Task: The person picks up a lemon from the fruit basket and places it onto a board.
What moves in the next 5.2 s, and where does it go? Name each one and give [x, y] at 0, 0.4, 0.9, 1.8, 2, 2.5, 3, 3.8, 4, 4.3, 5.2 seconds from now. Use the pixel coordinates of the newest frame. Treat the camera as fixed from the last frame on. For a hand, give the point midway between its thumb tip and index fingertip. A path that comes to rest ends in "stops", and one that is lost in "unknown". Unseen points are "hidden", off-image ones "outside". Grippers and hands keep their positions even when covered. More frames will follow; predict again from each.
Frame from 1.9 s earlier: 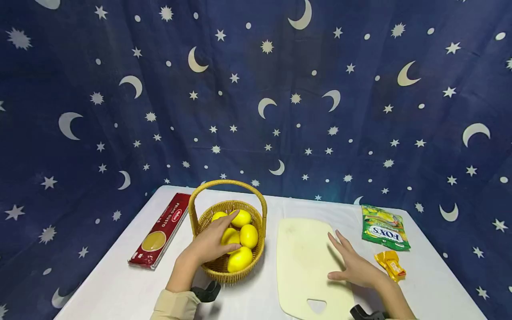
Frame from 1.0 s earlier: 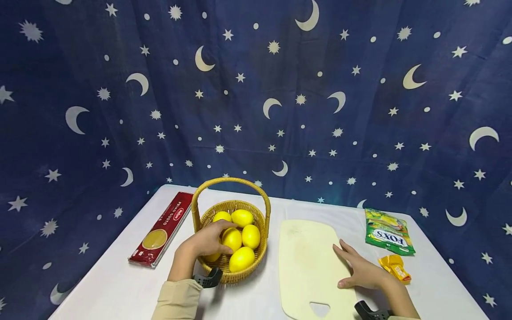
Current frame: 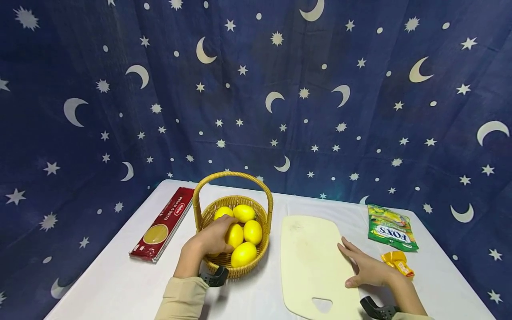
yellow lemon: [234, 235] [234, 236] [234, 233] [289, 250] [293, 252] [292, 240] [316, 236] [296, 224] [298, 225] stops
left hand: [237, 236] [237, 237] [238, 234] [292, 252] [298, 255] [297, 244] [319, 238] [301, 225] stops

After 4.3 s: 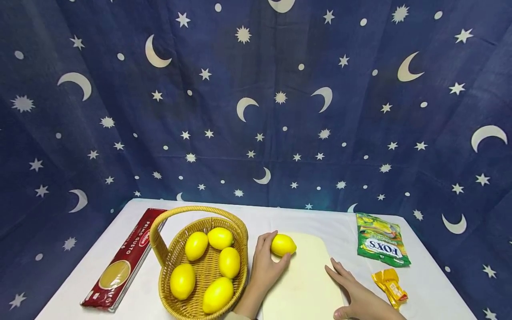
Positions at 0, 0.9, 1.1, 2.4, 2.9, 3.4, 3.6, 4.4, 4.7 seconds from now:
yellow lemon: [283, 245] [284, 243] [283, 243] [284, 243] [283, 243] [279, 235] [276, 232] [280, 222] [280, 224]
left hand: [285, 245] [284, 243] [285, 243] [285, 244] [286, 244] [282, 240] [279, 237] [279, 224] [285, 224]

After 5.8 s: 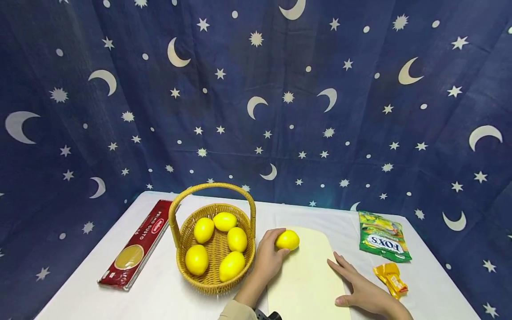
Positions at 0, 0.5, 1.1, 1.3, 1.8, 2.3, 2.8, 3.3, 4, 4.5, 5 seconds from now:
yellow lemon: [232, 266] [232, 266] [232, 266] [232, 265] [232, 264] [232, 265] [230, 255] [278, 271] [288, 271] [288, 270] [290, 267]
left hand: [290, 239] [291, 241] [300, 248] [277, 241] [237, 263] [234, 268] [234, 258] [281, 273] [289, 273] [292, 272] [294, 270]

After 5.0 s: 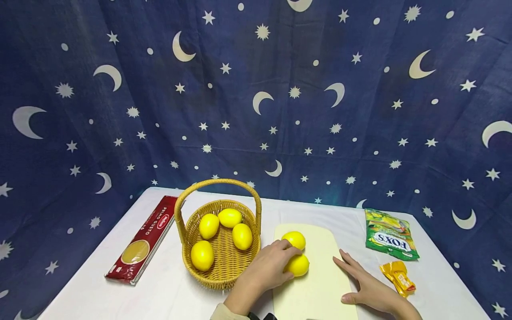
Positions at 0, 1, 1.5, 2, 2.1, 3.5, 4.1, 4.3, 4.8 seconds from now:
yellow lemon: [209, 226] [210, 225] [210, 225] [214, 229] [215, 230] [222, 233] [222, 232] [222, 230] [234, 229]
left hand: [300, 267] [232, 228] [219, 226] [221, 229] [221, 229] [224, 234] [224, 232] [225, 230] [238, 230]

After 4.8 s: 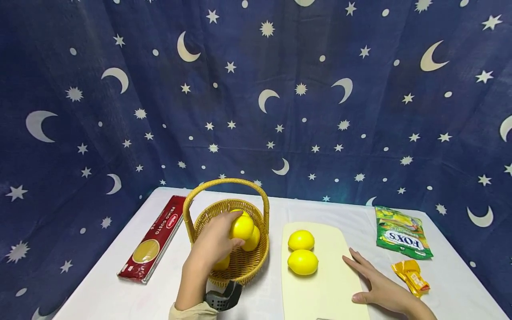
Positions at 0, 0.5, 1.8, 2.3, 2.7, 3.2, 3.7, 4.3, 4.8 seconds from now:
yellow lemon: [242, 228] [302, 268] [298, 293] [301, 291] [300, 291] [299, 287] stops
left hand: [246, 229] [306, 271] [300, 294] [300, 293] [300, 293] [298, 291] [282, 272] [227, 253] [228, 255]

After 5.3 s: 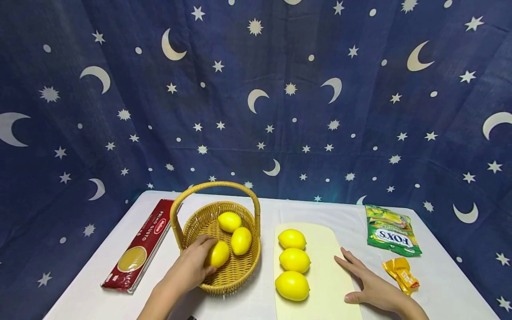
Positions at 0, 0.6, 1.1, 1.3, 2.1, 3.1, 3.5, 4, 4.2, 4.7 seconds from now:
yellow lemon: [218, 254] [220, 254] [223, 255] [222, 256] [261, 261] [324, 239] [323, 246] stops
left hand: [218, 255] [222, 254] [223, 258] [224, 257] [266, 263] [326, 242] [326, 248] stops

